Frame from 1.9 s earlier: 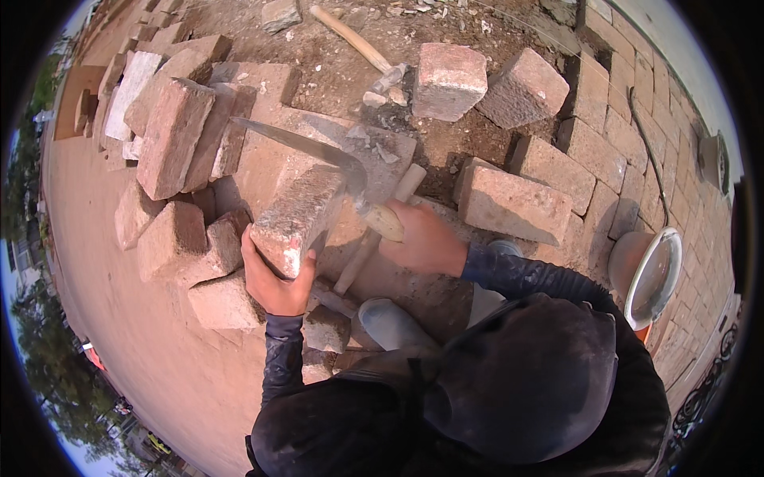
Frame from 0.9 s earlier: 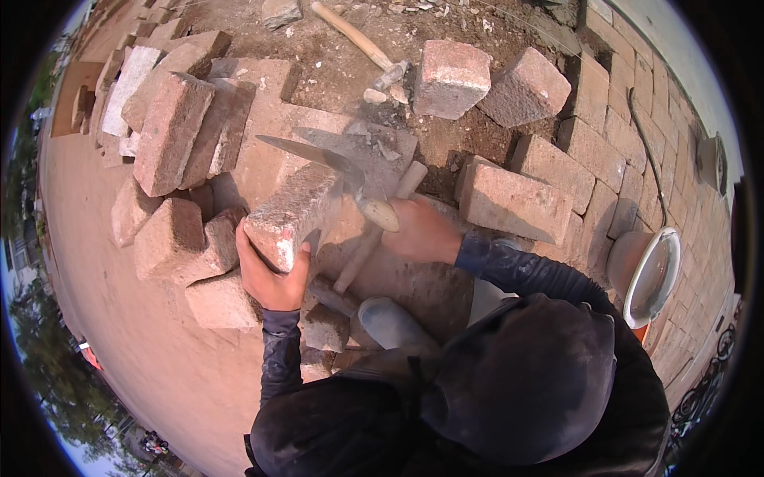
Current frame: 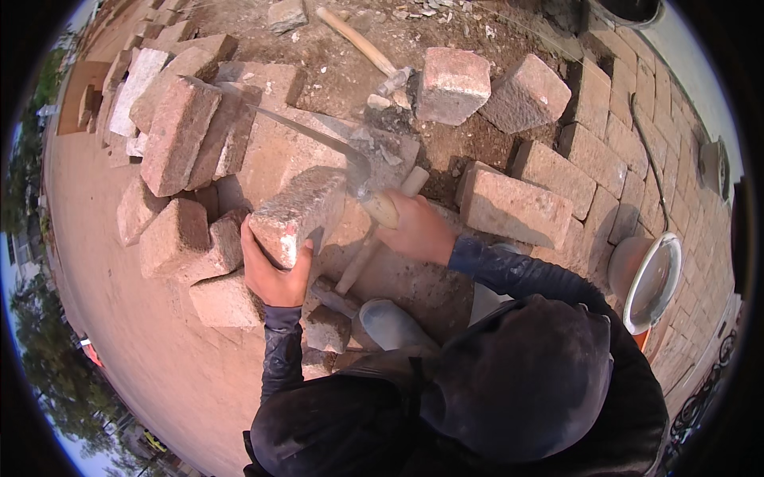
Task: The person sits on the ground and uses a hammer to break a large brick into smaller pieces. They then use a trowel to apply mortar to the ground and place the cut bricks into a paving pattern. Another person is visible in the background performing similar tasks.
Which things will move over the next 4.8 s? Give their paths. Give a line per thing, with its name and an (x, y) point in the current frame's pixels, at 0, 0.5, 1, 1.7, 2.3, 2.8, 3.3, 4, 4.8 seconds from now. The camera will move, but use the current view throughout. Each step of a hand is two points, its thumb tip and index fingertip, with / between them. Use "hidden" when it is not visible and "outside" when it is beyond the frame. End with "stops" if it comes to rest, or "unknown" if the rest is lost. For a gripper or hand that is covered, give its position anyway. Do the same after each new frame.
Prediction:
steel trowel with wooden handle: (346, 155) (349, 169) (347, 148) (371, 136) (275, 296) (257, 249) (261, 253) (260, 189) (262, 123)
red paving brick with white patches: (296, 215) (296, 212) (297, 213) (285, 200) (308, 181) (311, 169) (312, 171) (315, 205) (304, 181)
left hand: (305, 242)/(250, 215) (305, 240)/(249, 213) (305, 242)/(249, 216) (311, 223)/(247, 211) (339, 217)/(310, 206) (336, 208)/(306, 199) (338, 213)/(302, 209) (309, 232)/(282, 226) (354, 222)/(291, 228)
right hand: (385, 230)/(389, 212) (387, 232)/(393, 220) (380, 234)/(388, 224) (423, 234)/(427, 211) (367, 239)/(343, 214) (344, 220)/(331, 200) (342, 219)/(329, 194) (368, 273)/(357, 226) (360, 227)/(364, 180)

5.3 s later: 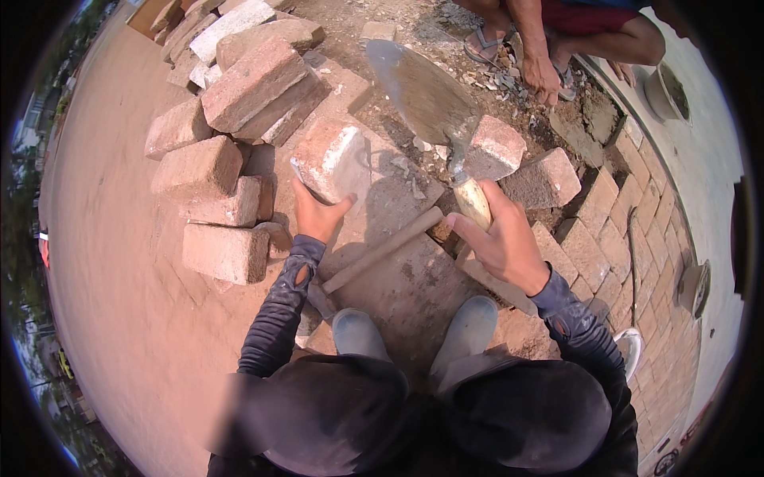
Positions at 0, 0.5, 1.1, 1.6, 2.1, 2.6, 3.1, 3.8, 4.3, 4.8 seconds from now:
steel trowel with wooden handle: (436, 110) (447, 118) (381, 146) (382, 143) (362, 147) (359, 151) (359, 144) (360, 146) (381, 143) (379, 134)
red paving brick with white patches: (331, 157) (359, 193) (354, 194) (343, 195) (343, 187) stops
left hand: (351, 195)/(304, 168) (342, 222)/(337, 176) (349, 209)/(322, 187) (339, 196)/(321, 192) (336, 189)/(310, 181) stops
right hand: (455, 219)/(468, 198) (463, 221)/(475, 209) (431, 215)/(435, 201) (432, 199)/(435, 176) (418, 190)/(419, 163) (424, 175)/(424, 156) (423, 172)/(424, 156) (424, 168)/(423, 151) (442, 173)/(444, 157) (441, 175)/(446, 157)

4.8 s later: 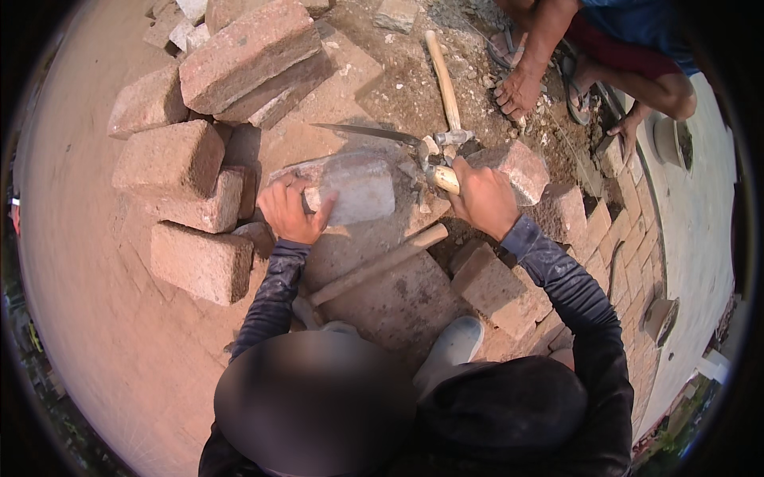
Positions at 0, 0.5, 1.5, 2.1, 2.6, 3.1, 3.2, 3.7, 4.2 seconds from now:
steel trowel with wooden handle: (392, 136) (357, 128) (344, 154) (334, 150) (325, 115) (302, 107) (332, 145) (303, 119) (307, 130)
right hand: (454, 195)/(464, 178) (439, 178)/(440, 159) (422, 164)/(419, 143) (416, 166)/(412, 147) (415, 148)/(411, 132) (403, 157)/(401, 140) (415, 161)/(413, 145) (399, 148)/(395, 131) (408, 164)/(404, 152)

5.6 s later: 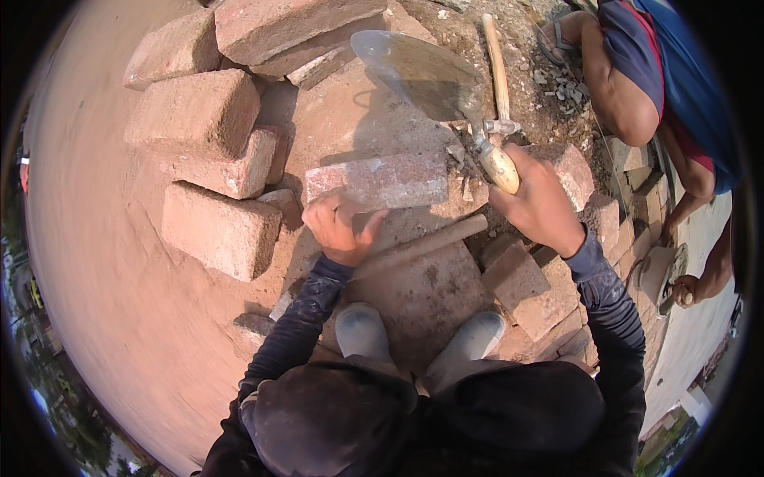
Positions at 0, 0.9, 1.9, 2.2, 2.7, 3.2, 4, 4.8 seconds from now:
steel trowel with wooden handle: (436, 83) (515, 169) (562, 175) (574, 198) (609, 228) (693, 283) (653, 232) (596, 201)
red paving brick with white patches: (377, 182) (391, 223) (404, 229) (411, 225) (408, 223) (538, 299) stops
left hand: (382, 213)/(357, 203) (385, 254)/(367, 226) (392, 253)/(395, 184) (391, 255)/(402, 185) (386, 248)/(399, 184) (509, 318)/(570, 283) (490, 263)/(491, 220) (284, 256)/(256, 242)
right hand: (497, 190)/(502, 167) (516, 268)/(524, 261) (543, 274)/(551, 261) (544, 285)/(553, 276) (570, 308)/(575, 301) (616, 353)/(619, 349) (596, 323)/(600, 320) (555, 313)/(564, 311)

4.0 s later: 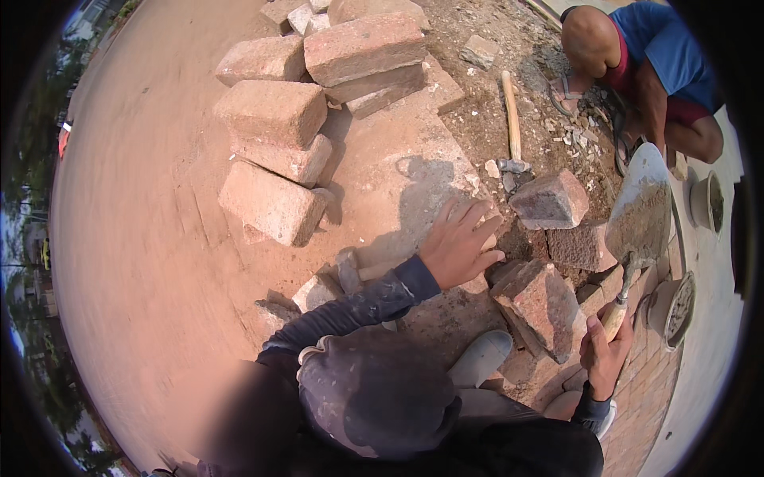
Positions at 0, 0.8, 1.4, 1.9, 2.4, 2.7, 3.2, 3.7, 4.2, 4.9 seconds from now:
steel trowel with wooden handle: (639, 224) (584, 204) (534, 195) (557, 199) (543, 183) (537, 190) (467, 181) (429, 173) (414, 173) (472, 189)
plain reddish paving brick: (272, 203) (261, 211) (266, 217) (250, 219) (344, 253) (379, 179) (387, 160) (376, 160) (375, 168) (396, 157)
left hand: (495, 262)/(495, 223) (320, 240)/(299, 224) (313, 237)/(255, 252) (248, 252)/(219, 241) (312, 243)/(302, 203) (362, 180)/(349, 150) (374, 177)/(363, 119) (377, 182)/(351, 131) (377, 191)/(354, 139) (392, 110)/(360, 131)
right hand: (595, 316)/(600, 318) (554, 308)/(564, 309) (524, 295)/(530, 284) (540, 291)/(547, 283) (529, 284)/(536, 276) (522, 290)/(527, 280) (449, 260)/(462, 246) (417, 247)/(434, 233) (414, 253)/(428, 240) (458, 266)/(469, 248)

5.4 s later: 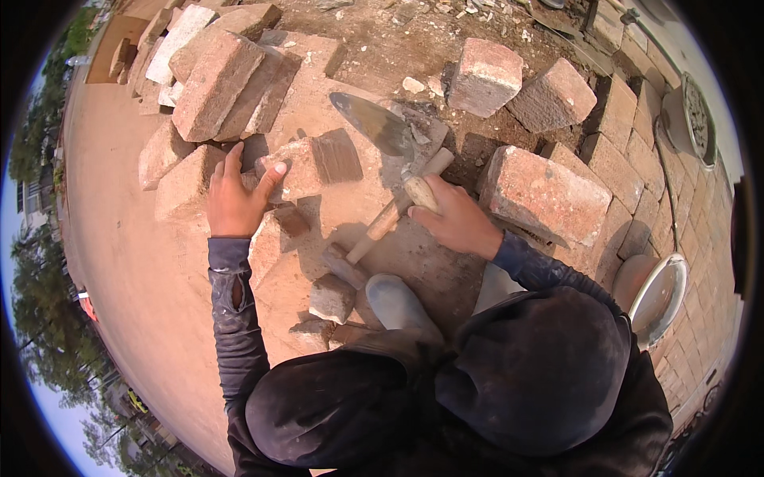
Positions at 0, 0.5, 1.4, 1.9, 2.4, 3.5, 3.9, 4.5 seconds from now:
steel trowel with wooden handle: (384, 131) (382, 129) (344, 125) hidden hidden (410, 197) (417, 248) (411, 257)
plain reddish paving brick: (310, 165) (313, 162) (305, 171) hidden hidden (318, 143) (319, 144) (313, 147)
left hand: (288, 165)/(254, 154) (285, 126)/(254, 150) (265, 135)/(256, 162) (279, 113)/(265, 114) (249, 122)/(239, 130) (296, 87)/(288, 93) (297, 86)/(292, 95) (291, 87)/(285, 97)
right hand: (417, 211)/(424, 190) (411, 211)/(422, 191) (374, 208)/(385, 187) unknown

